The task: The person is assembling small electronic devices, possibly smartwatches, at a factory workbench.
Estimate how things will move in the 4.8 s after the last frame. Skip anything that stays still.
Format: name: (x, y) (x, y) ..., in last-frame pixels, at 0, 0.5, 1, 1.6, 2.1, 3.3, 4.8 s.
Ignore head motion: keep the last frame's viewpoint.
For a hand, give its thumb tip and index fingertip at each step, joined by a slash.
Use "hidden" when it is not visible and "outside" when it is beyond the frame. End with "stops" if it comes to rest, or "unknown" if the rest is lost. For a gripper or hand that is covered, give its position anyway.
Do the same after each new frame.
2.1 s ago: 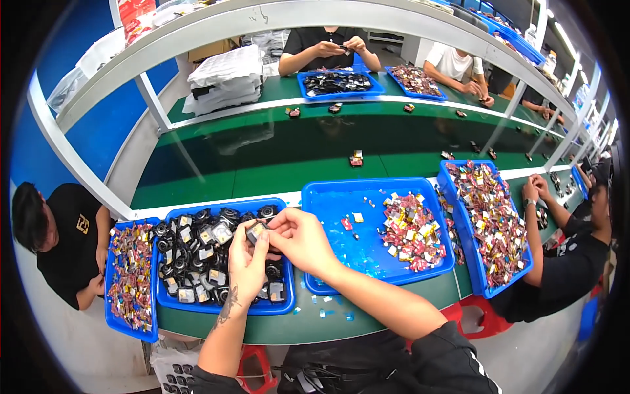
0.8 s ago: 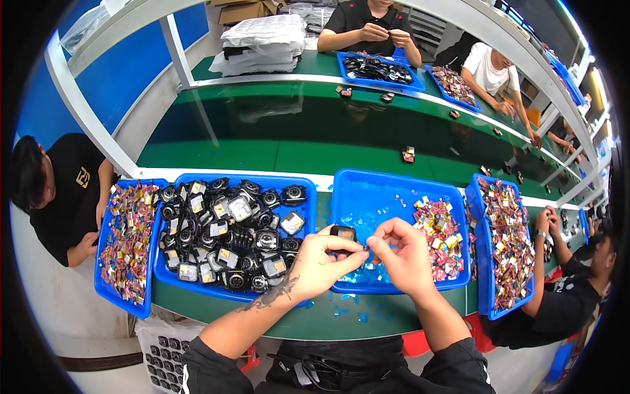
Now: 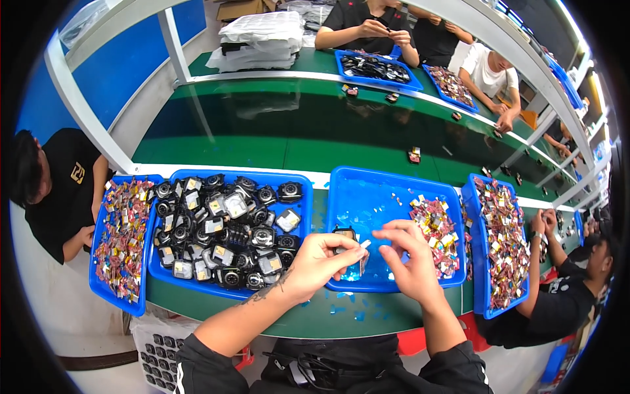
black smartwatch case: (344, 237) (335, 225) (358, 236) (366, 239) (377, 252) (372, 260) (355, 243)
red circuit board with battery: (361, 258) (379, 256) (359, 253) (364, 260) (368, 271) (390, 272) (357, 251)
left hand: (360, 253)/(364, 252) (331, 231)/(330, 198) (349, 247)/(355, 222) (346, 249)/(355, 227) (352, 258)/(365, 237) (349, 267)/(362, 258) (350, 251)/(348, 221)
right hand: (384, 249)/(379, 233) (387, 246)/(390, 238) (360, 249)/(360, 240) (358, 250)/(361, 247) (366, 258)/(379, 265) (379, 264)/(378, 260) (358, 251)/(370, 231)

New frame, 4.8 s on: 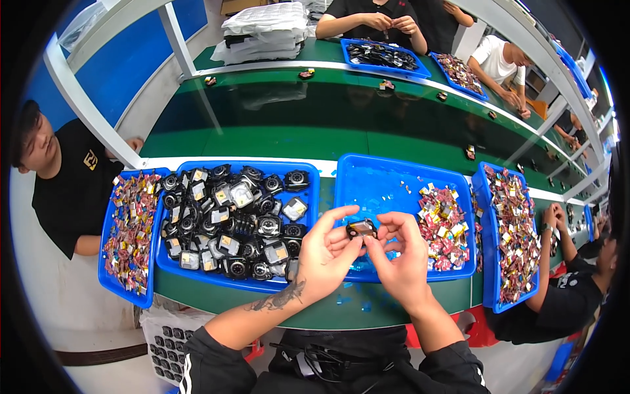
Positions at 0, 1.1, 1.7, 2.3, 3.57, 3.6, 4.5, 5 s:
black smartwatch case: (361, 230) (409, 146) stops
black smartwatch case: hidden (332, 178) (358, 225) (367, 234) (369, 219) (368, 219) (374, 212) (377, 235)
red circuit board with battery: (363, 237) (408, 140) stops
red circuit board with battery: hidden hidden (433, 247) (390, 244) (371, 245) (370, 245) (376, 239) (388, 258)
left hand: (358, 239)/(357, 208) (312, 175)/(316, 163) (358, 219)/(357, 195) (373, 251)/(373, 241) (363, 230)/(370, 204) (363, 230)/(369, 203) (356, 218)/(367, 197) (360, 253)/(373, 242)
right hand: (367, 239)/(379, 218) (409, 212)/(415, 203) (416, 220)/(415, 217) (382, 229)/(379, 230) (378, 228)/(379, 221) (378, 229)/(379, 222) (379, 245)/(387, 238) (392, 245)/(394, 241)

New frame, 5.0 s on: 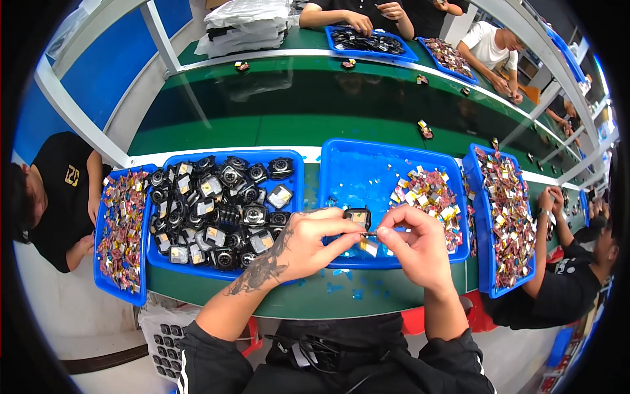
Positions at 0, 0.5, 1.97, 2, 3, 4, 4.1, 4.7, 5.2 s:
black smartwatch case: (357, 219) (362, 218) (381, 121) (403, 130) stops
black smartwatch case: (280, 197) (280, 197) hidden hidden hidden (341, 241) (343, 221) (344, 207) (314, 183)
red circuit board with battery: (368, 242) (376, 234) (382, 114) (402, 125) stops
red circuit board with battery: hidden hidden hidden hidden hidden (363, 242) (368, 232) (341, 235) (357, 245)
left hand: (347, 240)/(360, 228) (357, 237)/(366, 222) (282, 195)/(276, 183) (281, 192)/(276, 183) (350, 220)/(351, 215) (358, 226)/(367, 230) (342, 210)/(356, 200) (341, 206)/(334, 199) (306, 181)/(309, 173)
right hand: (380, 231)/(381, 227) (368, 233)/(381, 220) (376, 132)/(389, 118) (381, 132)/(392, 119) (364, 211)/(365, 202) (369, 226)/(358, 217) (382, 214)/(378, 205) (360, 216)/(355, 208) (384, 247)/(380, 233)

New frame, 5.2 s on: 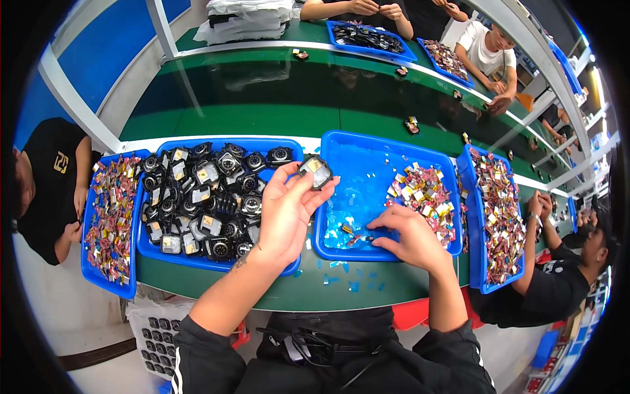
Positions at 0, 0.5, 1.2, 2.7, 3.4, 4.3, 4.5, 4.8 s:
black smartwatch case: (316, 172) (350, 201) (351, 193) (395, 208) (378, 199) (380, 225) (384, 213) (391, 214)
red circuit board with battery: (354, 237) (377, 221) (353, 217) (369, 236) (373, 228) (377, 244) (376, 233) (379, 235)
left hand: (309, 171)/(311, 163) (345, 197)/(346, 187) (348, 202)/(348, 190) (357, 223)/(365, 203) (353, 224)/(371, 208) (359, 242)/(363, 234) (362, 234)/(369, 213) (362, 234)/(373, 211)
right hand: (380, 240)/(377, 226) (386, 224)/(383, 216) (364, 212)/(364, 207) (372, 216)/(396, 208) (376, 232)/(380, 224) (372, 238)/(380, 223) (376, 230)/(392, 211) (374, 230)/(392, 206)

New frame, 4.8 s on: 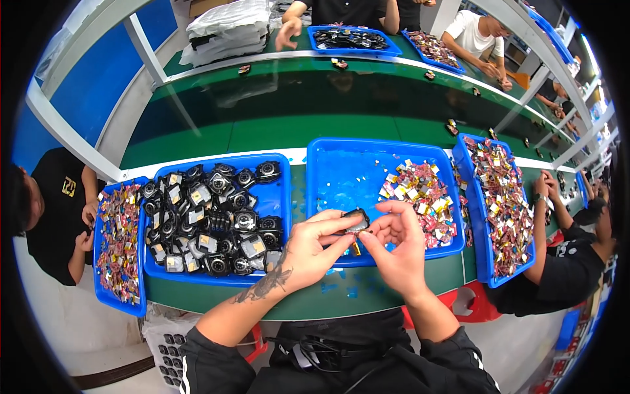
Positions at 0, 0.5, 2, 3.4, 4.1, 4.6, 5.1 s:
black smartwatch case: (354, 222) (354, 215) (391, 108) stops
black smartwatch case: hidden hidden (298, 200) (317, 214) (324, 207) (334, 203) (339, 204)
red circuit board with battery: (356, 241) (356, 231) (396, 110) stops
red circuit board with battery: hidden hidden hidden hidden (358, 215) (335, 225) (340, 224)
left hand: (351, 239)/(360, 215) (341, 231)/(346, 205) (295, 193)/(304, 180) (336, 234)/(334, 226) (322, 207)/(322, 192) (326, 214)/(325, 197) (328, 221)/(333, 198)
right hand: (363, 234)/(379, 208) (350, 224)/(356, 191) (421, 164)/(426, 160) (343, 223)/(348, 218) (379, 206)/(377, 198) (346, 218)/(344, 208) (342, 215)/(342, 207)

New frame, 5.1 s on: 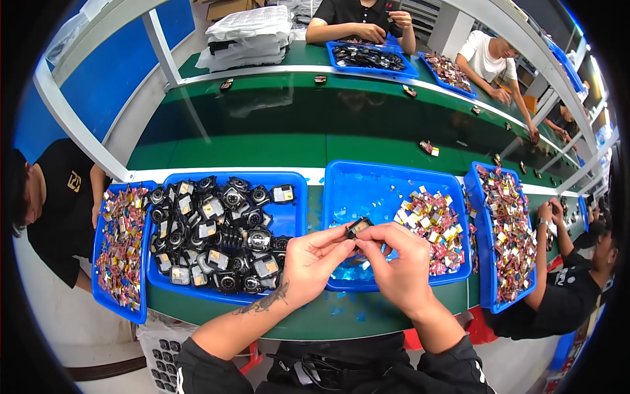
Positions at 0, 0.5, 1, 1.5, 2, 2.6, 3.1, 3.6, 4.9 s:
black smartwatch case: (359, 230) (364, 238) (356, 227) (353, 242) (361, 250) (360, 234) (354, 232) (369, 138) (401, 141)
black smartwatch case: (282, 194) (282, 194) (282, 194) (282, 194) (282, 194) (282, 194) (282, 194) hidden (328, 230)
red circuit board with battery: (360, 250) (356, 258) (363, 248) (364, 257) (363, 256) (367, 250) (353, 248) (369, 132) (403, 136)
left hand: (347, 245)/(352, 223) (349, 249)/(355, 227) (341, 239)/(336, 205) (346, 254)/(353, 242) (356, 262)/(362, 252) (356, 255)/(362, 233) (341, 247)/(346, 225) (286, 219)/(284, 201) (347, 253)/(356, 234)
right hand: (363, 241)/(364, 234) (363, 245)/(376, 245) (372, 249)/(377, 240) (368, 256)/(368, 250) (374, 254)/(377, 245) (369, 247)/(384, 233) (355, 238)/(362, 210) (365, 143)/(379, 131) (402, 213)/(404, 214)

